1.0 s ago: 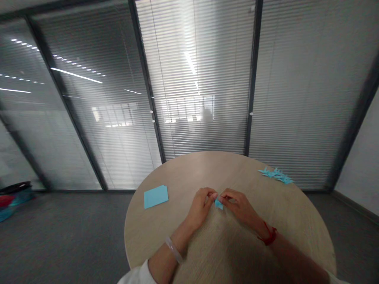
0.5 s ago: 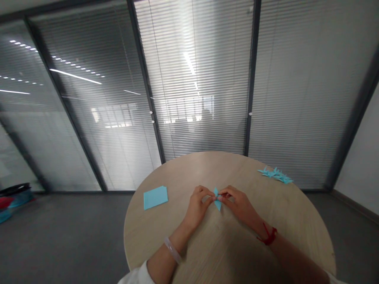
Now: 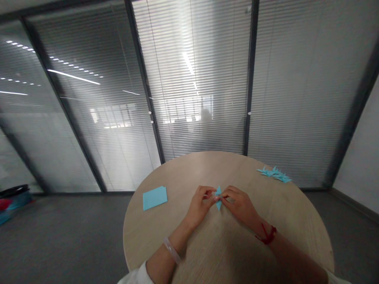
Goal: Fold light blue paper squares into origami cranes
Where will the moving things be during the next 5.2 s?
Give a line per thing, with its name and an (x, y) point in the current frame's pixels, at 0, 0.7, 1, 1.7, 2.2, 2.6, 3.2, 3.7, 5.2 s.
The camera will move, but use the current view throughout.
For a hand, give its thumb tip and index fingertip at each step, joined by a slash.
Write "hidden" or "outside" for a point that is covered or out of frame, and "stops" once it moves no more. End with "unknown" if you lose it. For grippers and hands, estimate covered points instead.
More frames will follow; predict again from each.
light blue origami crane: (219, 198) (215, 197) (215, 197) (218, 198) (218, 200) (219, 201) (219, 203) (218, 194) (217, 190)
left hand: (217, 198)/(217, 192) (219, 202)/(218, 194) (220, 204)/(218, 193) (220, 205)/(213, 197) (218, 199)/(215, 205) (219, 199)/(217, 207) (217, 202)/(217, 208) (212, 196)/(214, 202) (213, 191)/(213, 200)
right hand: (220, 197)/(220, 201) (219, 197)/(218, 200) (223, 191)/(219, 188) (219, 195)/(222, 199) (219, 196)/(224, 204) (221, 197)/(225, 205) (223, 201)/(225, 209) (225, 195)/(228, 205) (223, 191)/(224, 196)

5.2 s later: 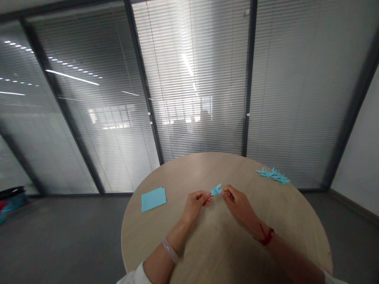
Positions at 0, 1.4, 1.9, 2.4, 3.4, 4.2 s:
light blue origami crane: (216, 191) hidden hidden (270, 178) stops
left hand: (212, 193)/(212, 201) (208, 189)/(212, 196) (209, 189)/(212, 197) (209, 189)/(212, 197) (210, 206)/(207, 193) unknown

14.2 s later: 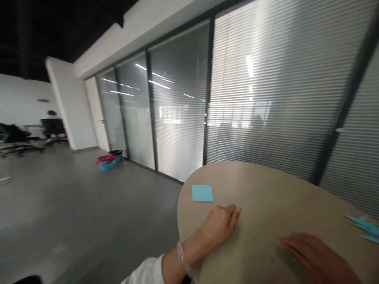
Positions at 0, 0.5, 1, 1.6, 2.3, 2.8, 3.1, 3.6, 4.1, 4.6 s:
left hand: (239, 211)/(235, 224) (266, 225)/(265, 211) (266, 228)/(264, 215) unknown
right hand: (293, 256)/(283, 245) (270, 230)/(268, 216) unknown

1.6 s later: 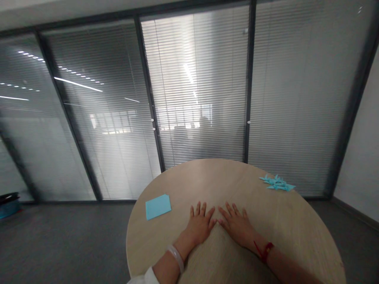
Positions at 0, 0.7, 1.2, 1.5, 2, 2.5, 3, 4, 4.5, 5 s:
light blue paper square: (158, 207) (158, 207) (158, 207) (158, 207) (158, 207) (158, 207) (158, 207) (158, 207) (159, 203) (177, 203)

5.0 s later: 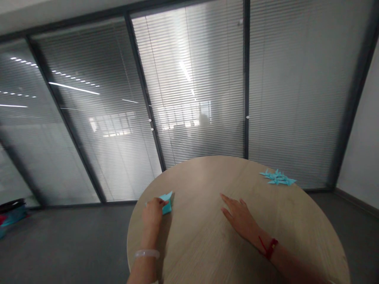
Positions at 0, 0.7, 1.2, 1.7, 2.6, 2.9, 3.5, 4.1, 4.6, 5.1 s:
light blue paper square: (173, 203) (210, 201) (205, 207) (219, 205) (222, 205) (224, 209) (226, 209) (227, 204) stops
right hand: (224, 208)/(221, 196) (227, 206)/(214, 201) (220, 212)/(216, 215) (226, 201)/(226, 206) (225, 201)/(225, 197) (224, 201)/(224, 202) (225, 201)/(224, 203) (229, 194)/(230, 196) (229, 195)/(227, 192) (231, 196)/(227, 194)

